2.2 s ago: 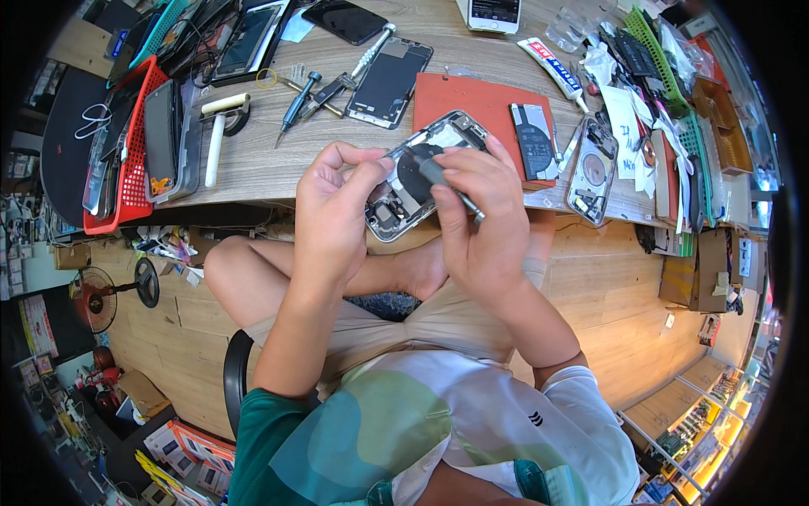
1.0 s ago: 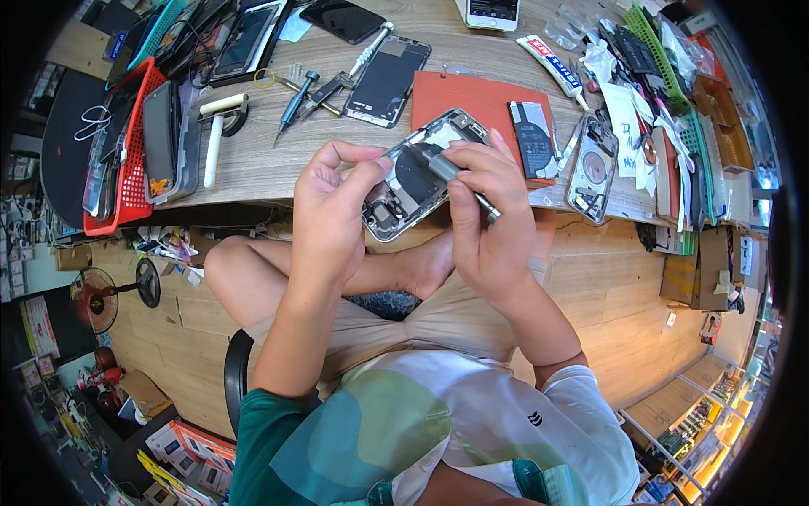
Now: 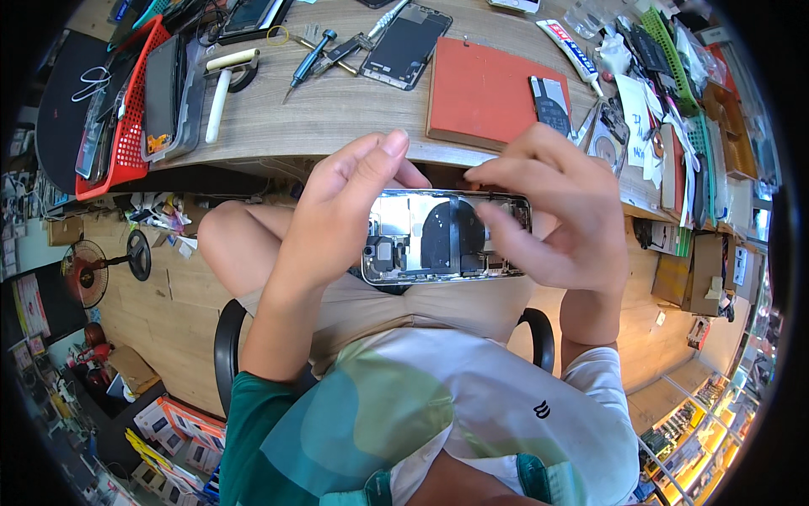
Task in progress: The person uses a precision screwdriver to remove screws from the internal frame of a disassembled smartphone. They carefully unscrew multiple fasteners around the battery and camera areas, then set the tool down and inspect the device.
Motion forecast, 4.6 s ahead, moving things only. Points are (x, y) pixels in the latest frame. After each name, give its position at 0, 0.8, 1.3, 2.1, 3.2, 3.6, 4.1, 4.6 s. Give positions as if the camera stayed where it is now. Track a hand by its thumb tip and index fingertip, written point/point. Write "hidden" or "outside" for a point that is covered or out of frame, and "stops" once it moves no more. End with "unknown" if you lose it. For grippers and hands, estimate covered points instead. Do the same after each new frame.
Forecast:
opened smartphone chassis: (446, 237) (434, 261) (436, 255) (447, 209) (444, 197) stops
grey precision screwdriver: hidden hidden (627, 183) (571, 106) (544, 95) stops
left hand: (396, 133)/(414, 182) (383, 154)/(407, 206) (365, 141)/(409, 192) (365, 105)/(426, 157) (383, 107)/(426, 150) stops
right hand: (496, 204)/(489, 176) (455, 221)/(457, 208) (648, 135)/(625, 109) (568, 97)/(586, 92) (529, 89)/(552, 80) stops

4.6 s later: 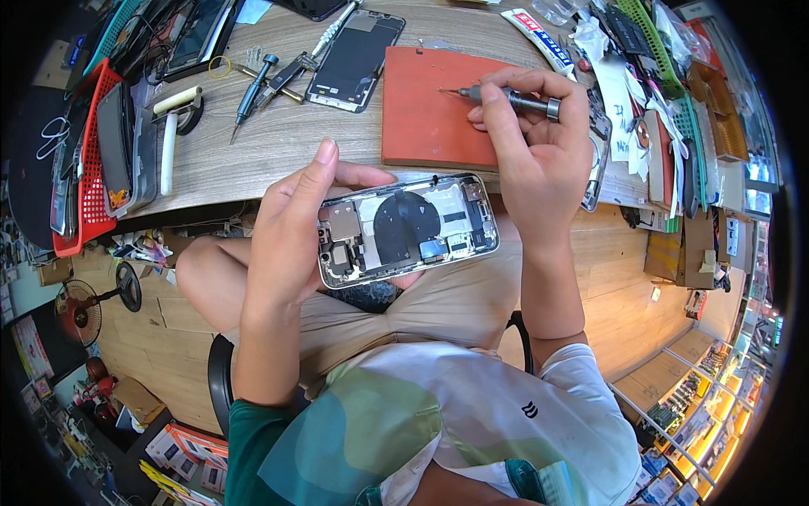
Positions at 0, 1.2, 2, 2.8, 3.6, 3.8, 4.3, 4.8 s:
opened smartphone chassis: (407, 229) (423, 220) (428, 213) stops
grey precision screwdriver: (507, 99) (446, 251) (432, 243) (417, 238) (418, 242) (421, 243) (412, 239) (425, 249)
left hand: (325, 140)/(384, 181) (337, 143)/(404, 167) (342, 145)/(402, 168) (343, 143)/(400, 162) (342, 146)/(402, 163) (342, 141)/(401, 162) (344, 147)/(400, 167) (342, 153)/(398, 169)
right hand: (490, 96)/(514, 80) (412, 263)/(451, 262) (412, 252)/(440, 251) (407, 253)/(423, 246) (418, 256)/(425, 231) (431, 253)/(432, 232) (416, 255)/(420, 238) (423, 256)/(430, 240)

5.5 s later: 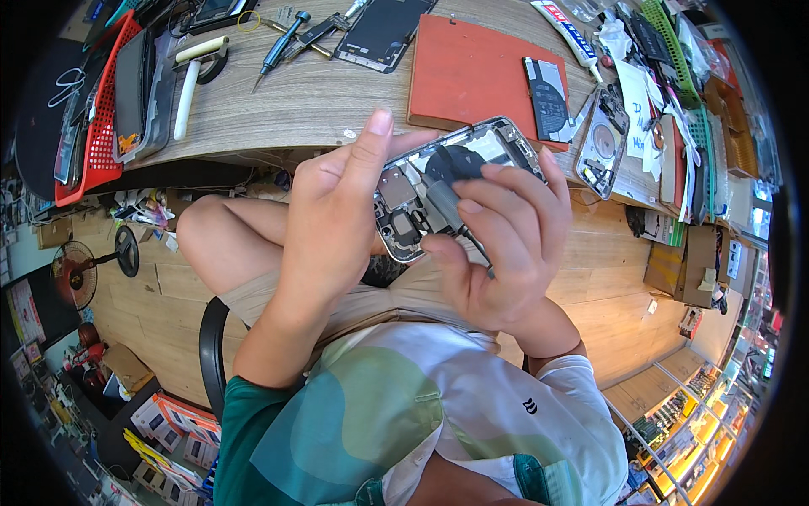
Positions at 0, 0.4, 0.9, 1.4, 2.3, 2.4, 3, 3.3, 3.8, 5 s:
grey precision screwdriver: (453, 213) (450, 213) (534, 175) (541, 81) (534, 75) (534, 74) (532, 73) (537, 74) (531, 76) (529, 45)
right hand: (438, 225)/(462, 210) (443, 219)/(461, 209) (521, 179)/(542, 162) (546, 76)/(551, 71) (537, 68)/(547, 65) (538, 67)/(547, 64) (535, 69)/(543, 63) (537, 70)/(544, 65) (536, 70)/(547, 66) (507, 81)/(486, 52)

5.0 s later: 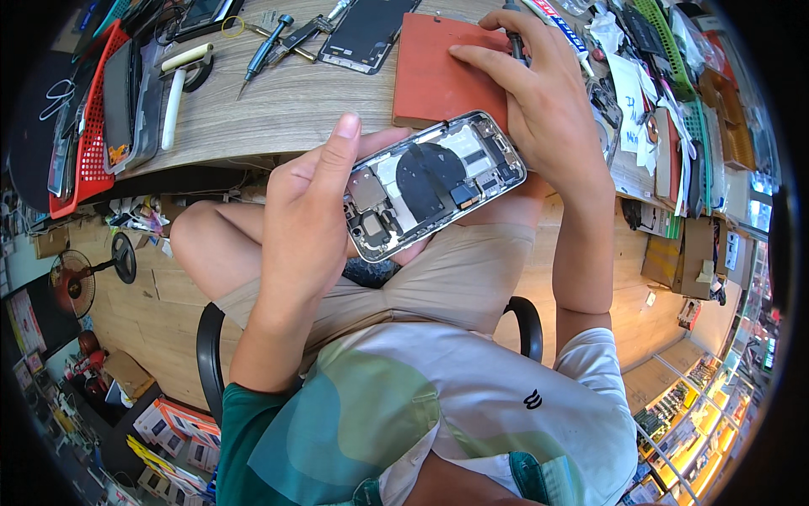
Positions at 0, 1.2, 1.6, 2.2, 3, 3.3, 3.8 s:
grey precision screwdriver: (516, 40) hidden (520, 72) (521, 72) (542, 91) (521, 168) (468, 181)

